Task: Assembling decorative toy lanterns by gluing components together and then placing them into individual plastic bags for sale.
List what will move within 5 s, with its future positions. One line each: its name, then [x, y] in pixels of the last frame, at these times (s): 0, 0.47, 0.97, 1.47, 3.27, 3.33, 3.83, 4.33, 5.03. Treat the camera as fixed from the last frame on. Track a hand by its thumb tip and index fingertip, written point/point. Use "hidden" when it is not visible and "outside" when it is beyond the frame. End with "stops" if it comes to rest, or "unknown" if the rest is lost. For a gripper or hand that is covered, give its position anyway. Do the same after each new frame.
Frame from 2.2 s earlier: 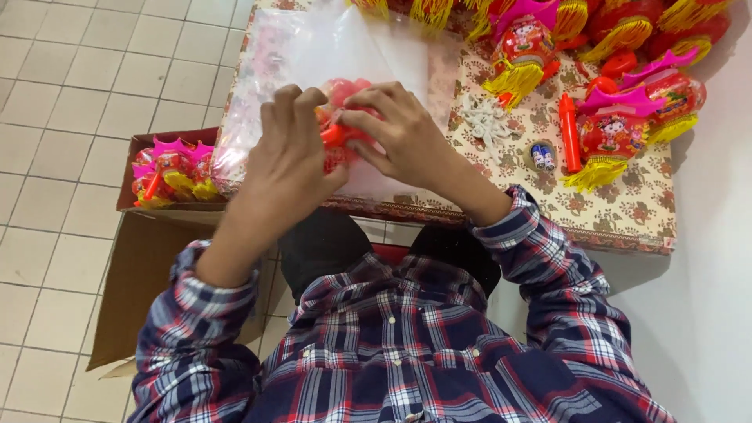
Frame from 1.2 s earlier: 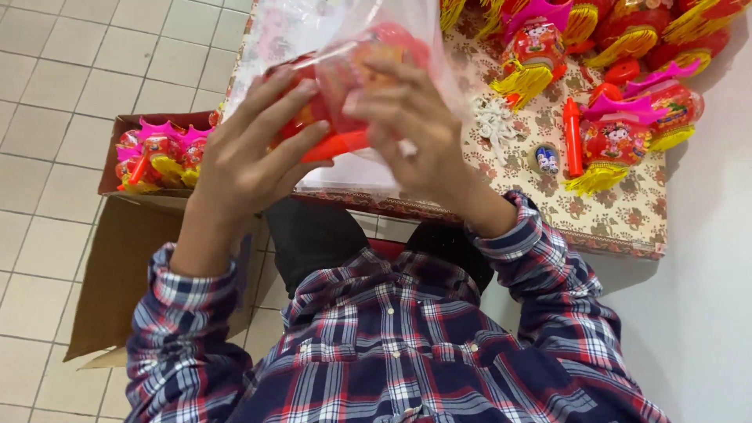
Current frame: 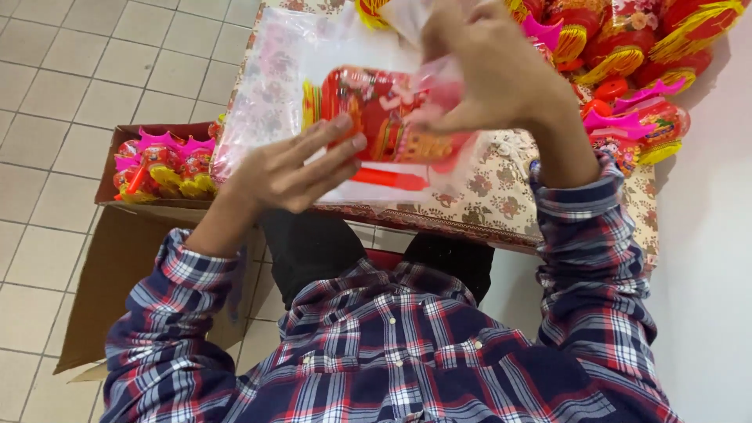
red cylindrical toy lantern with handle: [388, 118] [408, 81] [403, 60] [415, 53] [493, 78] [500, 76] [492, 63] [488, 102] [470, 109]
clear plastic bag: [432, 82] [460, 79] [502, 67] [520, 87] [495, 69] [500, 66] [547, 60] [518, 80] [481, 74]
left hand: [352, 155]/[362, 159] [348, 92]/[358, 73] [408, 122]/[304, 43] [399, 130]/[331, 30] [452, 37]/[455, 28] [463, 13]/[426, 22] unknown
right hand: [407, 124]/[432, 71] [506, 20]/[519, 42] [527, 100]/[545, 122] [563, 98]/[587, 70] [581, 58]/[557, 36] [593, 68]/[560, 41] [605, 108]/[610, 145] [606, 98]/[700, 79] [591, 43]/[568, 49]

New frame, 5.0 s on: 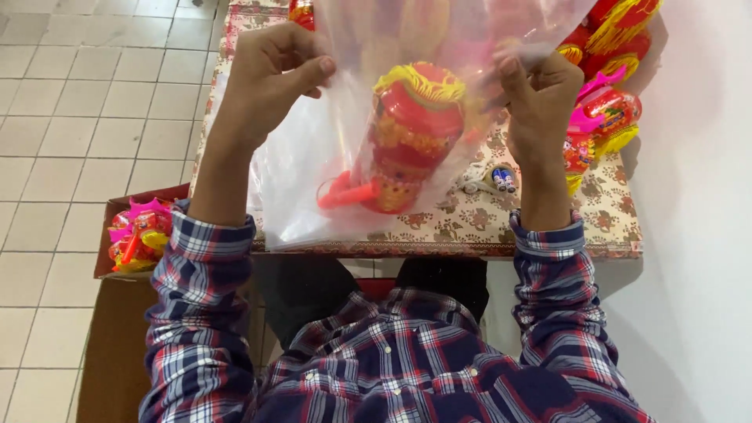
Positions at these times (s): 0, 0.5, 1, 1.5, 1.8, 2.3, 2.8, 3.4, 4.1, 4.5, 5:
red cylindrical toy lantern with handle: [411, 139] [424, 125] [426, 137] [438, 139] [438, 142] [423, 127] [430, 122] [381, 135] [155, 245] outside [115, 382]
clear plastic bag: [414, 106] [422, 99] [426, 116] [433, 118] [430, 123] [420, 117] [419, 122] [370, 143] [154, 252] [4, 383] [115, 385]
left hand: [334, 59]/[323, 62] [328, 48]/[310, 61] [308, 35]/[311, 69] [299, 53]/[289, 38] [295, 33]/[302, 60] [313, 85]/[309, 40] [315, 64]/[306, 64] [255, 32]/[246, 5] [163, 238]/[80, 179] outside [123, 394]/[75, 421]
right hand: [507, 61]/[492, 68] [544, 54]/[598, 4] [542, 85]/[540, 83] [570, 57]/[577, 67] [574, 55]/[583, 60] [524, 93]/[550, 45] [575, 52]/[567, 63] [477, 38]/[471, 26] [232, 156]/[260, 89] [39, 320]/[28, 268] [140, 347]/[121, 331]

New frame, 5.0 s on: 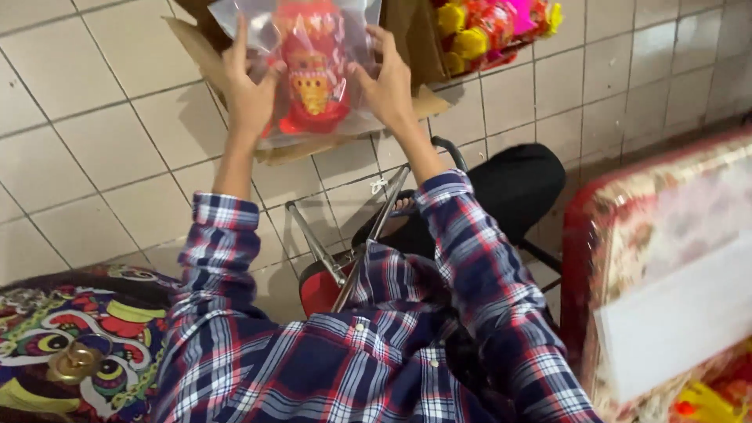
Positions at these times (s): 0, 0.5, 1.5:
red cylindrical toy lantern with handle: [311, 65] [301, 69] [445, 157]
clear plastic bag: [308, 65] [299, 65] [430, 164]
left hand: [283, 59]/[238, 16] [313, 100]/[274, 56] [569, 194]/[572, 177]
right hand: [351, 64]/[367, 27] [322, 91]/[335, 47] [591, 253]/[649, 210]

